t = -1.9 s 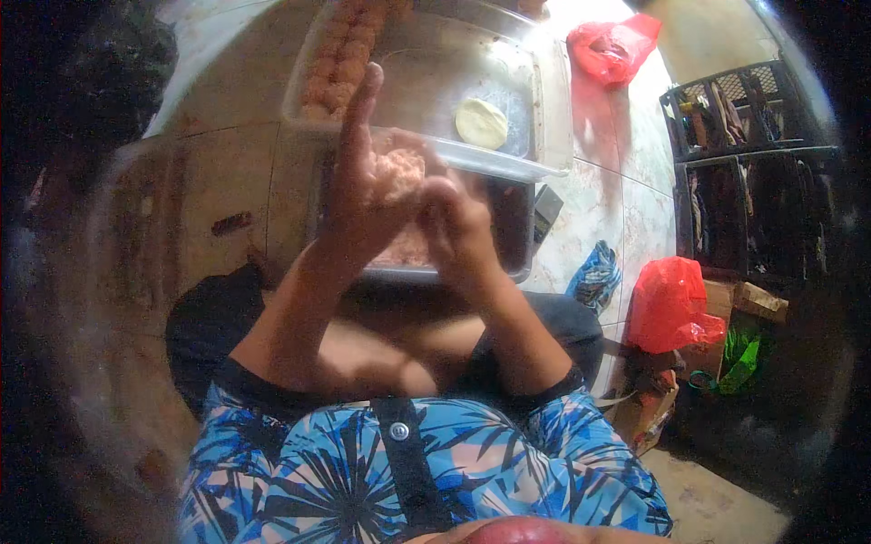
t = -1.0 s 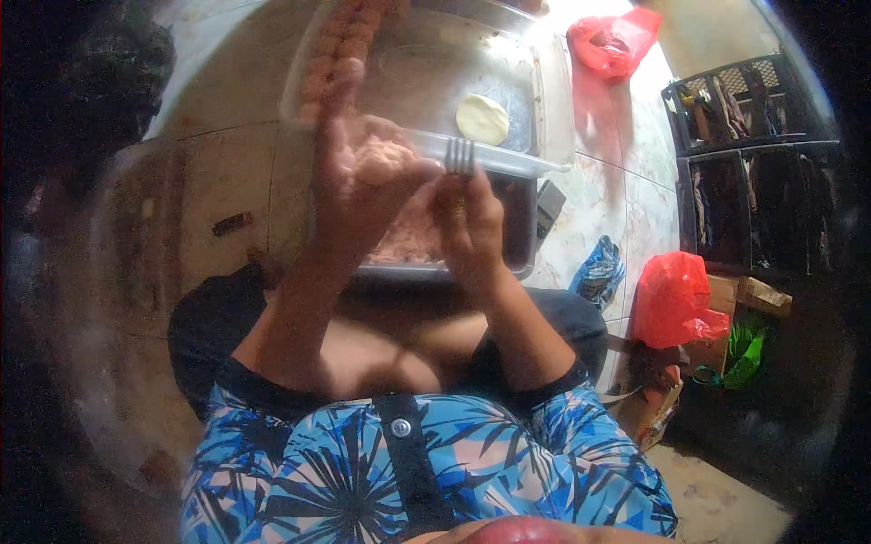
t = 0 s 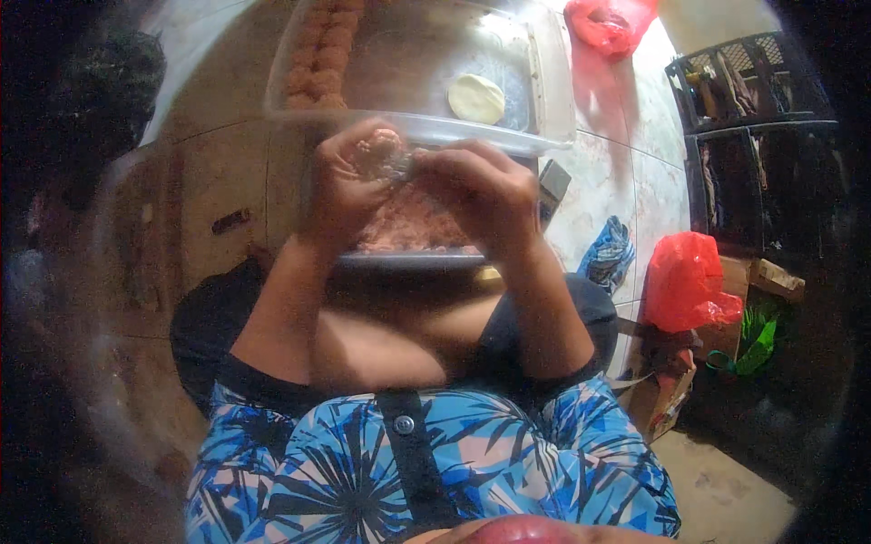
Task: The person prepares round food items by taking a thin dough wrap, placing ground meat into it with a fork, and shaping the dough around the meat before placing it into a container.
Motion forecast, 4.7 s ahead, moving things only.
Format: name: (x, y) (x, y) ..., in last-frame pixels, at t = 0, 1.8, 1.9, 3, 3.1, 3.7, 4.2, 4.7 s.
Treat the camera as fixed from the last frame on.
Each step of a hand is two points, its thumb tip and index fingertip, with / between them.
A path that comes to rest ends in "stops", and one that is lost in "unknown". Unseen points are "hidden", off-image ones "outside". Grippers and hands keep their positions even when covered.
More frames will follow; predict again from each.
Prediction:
metal fork: (404, 160) (439, 149) (437, 151) (450, 135) (445, 131) (462, 151) (487, 203) (509, 250)
shaped meat dumpling: (378, 150) (391, 138) (397, 140) (374, 138) (376, 142) (374, 148) (386, 139) (376, 98)
left hand: (420, 158)/(401, 153) (423, 154)/(343, 60) (423, 153)/(348, 61) (420, 159)/(382, 91) (415, 145)/(363, 65) (425, 165)/(403, 118) (447, 196)/(376, 69) (198, 77)/(195, 64)
right hand: (430, 183)/(432, 161) (462, 160)/(462, 146) (451, 166)/(451, 151) (471, 152)/(461, 142) (467, 156)/(456, 151) (489, 171)/(485, 152) (404, 169)/(409, 86) (399, 109)/(380, 48)

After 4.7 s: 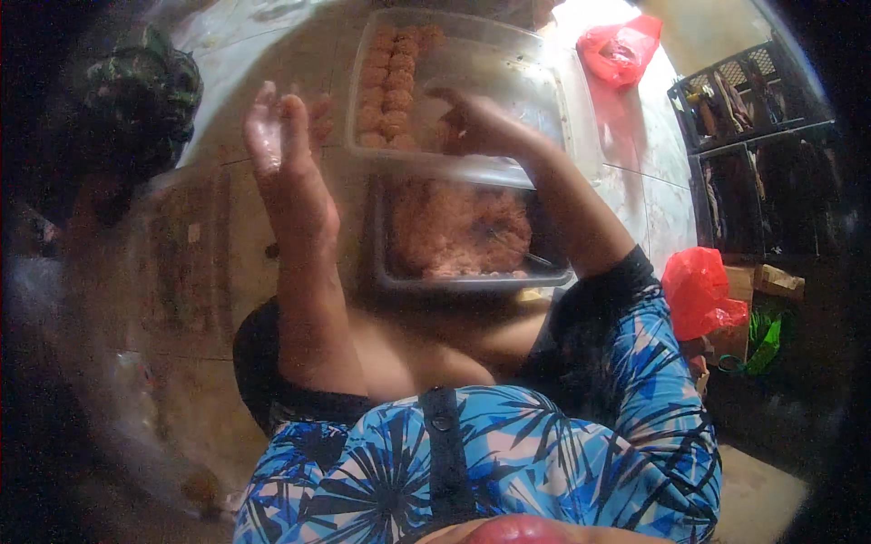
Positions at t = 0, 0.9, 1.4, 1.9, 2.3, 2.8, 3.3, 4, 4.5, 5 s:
metal fork: (542, 260) (542, 260) (542, 260) (542, 260) (542, 260) (542, 260) (542, 260) hidden hidden (468, 253)
shaped meat dumpling: (435, 135) (426, 155) stops
round dough wrapper: (516, 138) (516, 138) (525, 151) (556, 144) (489, 173) (473, 200) (464, 196) (377, 142) (398, 165) (379, 153)
round dough wrapper: hidden hidden hidden hidden hidden hidden (525, 162) (541, 108) stops
left hand: (294, 99)/(277, 85) (373, 120)/(358, 97) (372, 124)/(354, 99) (480, 177)/(471, 146) (488, 193)/(482, 190) (491, 217)/(477, 210) (460, 186)/(451, 176) (342, 135)/(345, 116) (360, 156)/(354, 131) (352, 134)/(358, 122)
right hand: (447, 143)/(430, 87) (525, 139)/(522, 130) (528, 138)/(531, 136) (560, 151)/(561, 149) (488, 206)/(506, 174) (476, 211)/(474, 214) (546, 174)/(544, 161) (500, 236)/(500, 233) (479, 258)/(479, 251) (480, 257)/(476, 248)

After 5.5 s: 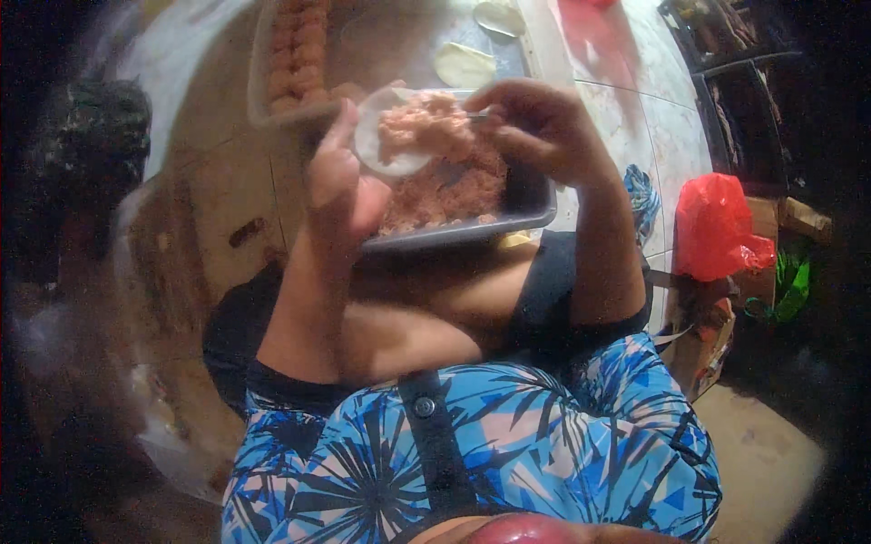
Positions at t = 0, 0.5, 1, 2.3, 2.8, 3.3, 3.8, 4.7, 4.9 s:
metal fork: (474, 116) (450, 101) (437, 100) (430, 105) (477, 92) (454, 96) (431, 100) (393, 110) (386, 112)
round dough wrapper: (395, 133) (362, 122) (360, 120) (374, 120) (374, 114) (429, 121) (348, 121) (353, 130) (336, 125)
left hand: (341, 101)/(395, 89) (308, 104)/(356, 82) (312, 100)/(365, 79) (325, 90)/(373, 76) (276, 91)/(378, 71) (401, 124)/(384, 65) (415, 137)/(360, 55) (406, 122)/(348, 79) (394, 117)/(332, 79)
right hand: (478, 137)/(469, 119) (478, 116)/(472, 102) (469, 120)/(466, 108) (464, 113)/(460, 101) (480, 116)/(476, 91) (476, 110)/(459, 109) (441, 126)/(413, 115) (391, 157)/(376, 134) (400, 155)/(381, 138)

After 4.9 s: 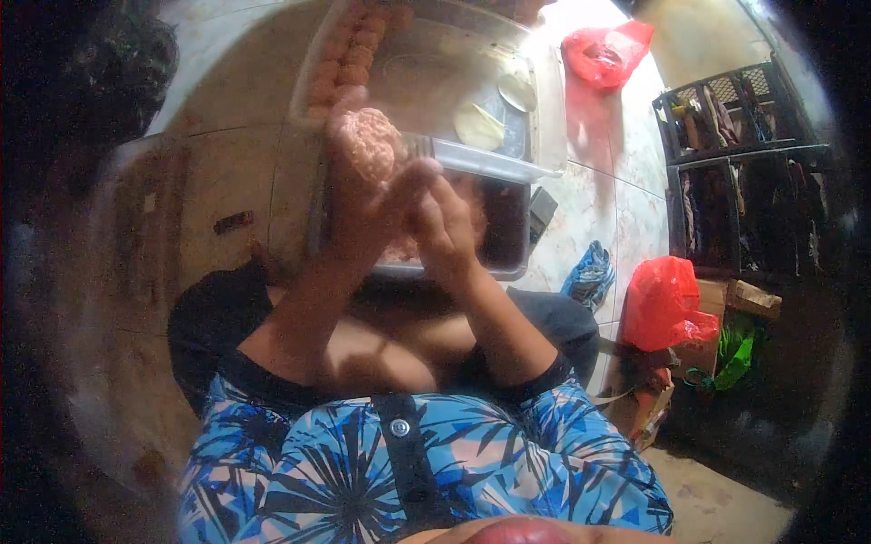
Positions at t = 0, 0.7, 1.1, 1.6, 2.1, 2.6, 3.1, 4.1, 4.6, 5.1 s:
metal fork: (421, 151) hidden hidden hidden hidden (404, 145) (415, 145) (483, 116) (465, 141) (447, 167)
round dough wrapper: (370, 147) (381, 160) (378, 155) (373, 149) (368, 143) (360, 138) (394, 128) (379, 138) (359, 121) (390, 154)
left hand: (426, 157)/(377, 105) (434, 173)/(344, 75) (430, 133)/(361, 46) (412, 129)/(359, 38) (409, 146)/(331, 49) (428, 159)/(339, 50) (449, 161)/(337, 50) (417, 167)/(395, 114) (401, 137)/(377, 59) (421, 161)/(403, 153)
right hand: (412, 191)/(396, 172) (410, 198)/(400, 190) (398, 150)/(389, 134) (368, 145)/(378, 129) (377, 186)/(380, 167) (421, 177)/(422, 164) (407, 179)/(406, 168) (490, 145)/(499, 127) (422, 200)/(413, 198) (471, 181)/(473, 168)

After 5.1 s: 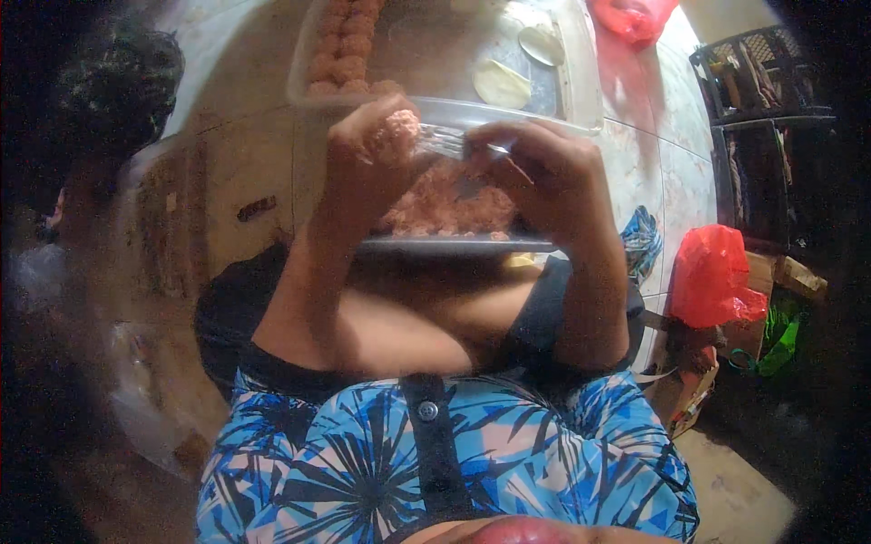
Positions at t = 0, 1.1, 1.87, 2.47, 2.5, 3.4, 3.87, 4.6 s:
metal fork: (453, 143) hidden (423, 138) (489, 146) (479, 157) (434, 204) (455, 162) (443, 137)
round dough wrapper: (395, 133) (385, 125) (395, 136) (400, 114) (402, 114) (366, 112) (369, 109) (398, 137)
left hand: (430, 137)/(408, 131) (442, 141)/(422, 110) (447, 150)/(426, 132) (438, 127)/(380, 44) (440, 125)/(372, 37) (408, 109)/(381, 76) (416, 118)/(357, 35) (434, 137)/(415, 133)
right hand: (481, 157)/(483, 142) (533, 153)/(527, 135) (472, 154)/(456, 122) (509, 149)/(505, 133) (501, 159)/(498, 144) (465, 202)/(451, 191) (476, 167)/(470, 160) (482, 152)/(470, 134)

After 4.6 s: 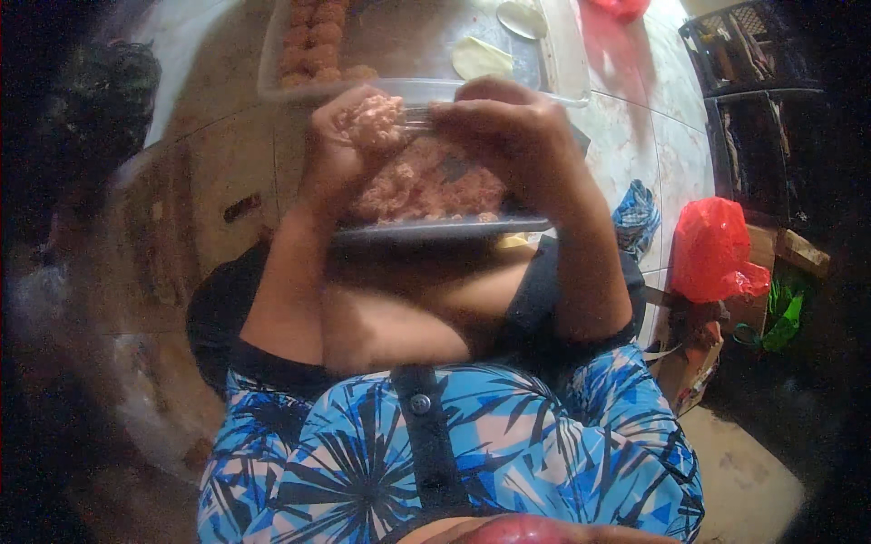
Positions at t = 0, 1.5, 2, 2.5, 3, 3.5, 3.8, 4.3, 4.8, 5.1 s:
metal fork: (419, 118) (479, 73) (440, 91) (396, 116) (421, 94) (397, 116) (383, 119) (422, 74) (374, 122) (404, 91)
round dough wrapper: (373, 122) (365, 118) (345, 115) (355, 112) (354, 110) (362, 115) (353, 106) (350, 94) (353, 109) (343, 110)
left hand: (409, 118)/(392, 116) (413, 128)/(388, 91) (394, 102)/(369, 77) (406, 114)/(379, 113) (401, 116)/(352, 61) (408, 123)/(389, 93) (396, 116)/(372, 101) (408, 102)/(374, 68) (390, 116)/(371, 96) (382, 107)/(361, 92)
right hand: (461, 131)/(448, 112) (497, 91)/(489, 78) (448, 155)/(441, 148) (453, 133)/(438, 109) (459, 123)/(446, 95) (442, 140)/(427, 114) (435, 136)/(423, 111) (449, 118)/(444, 92) (421, 142)/(415, 120) (441, 123)/(435, 101)

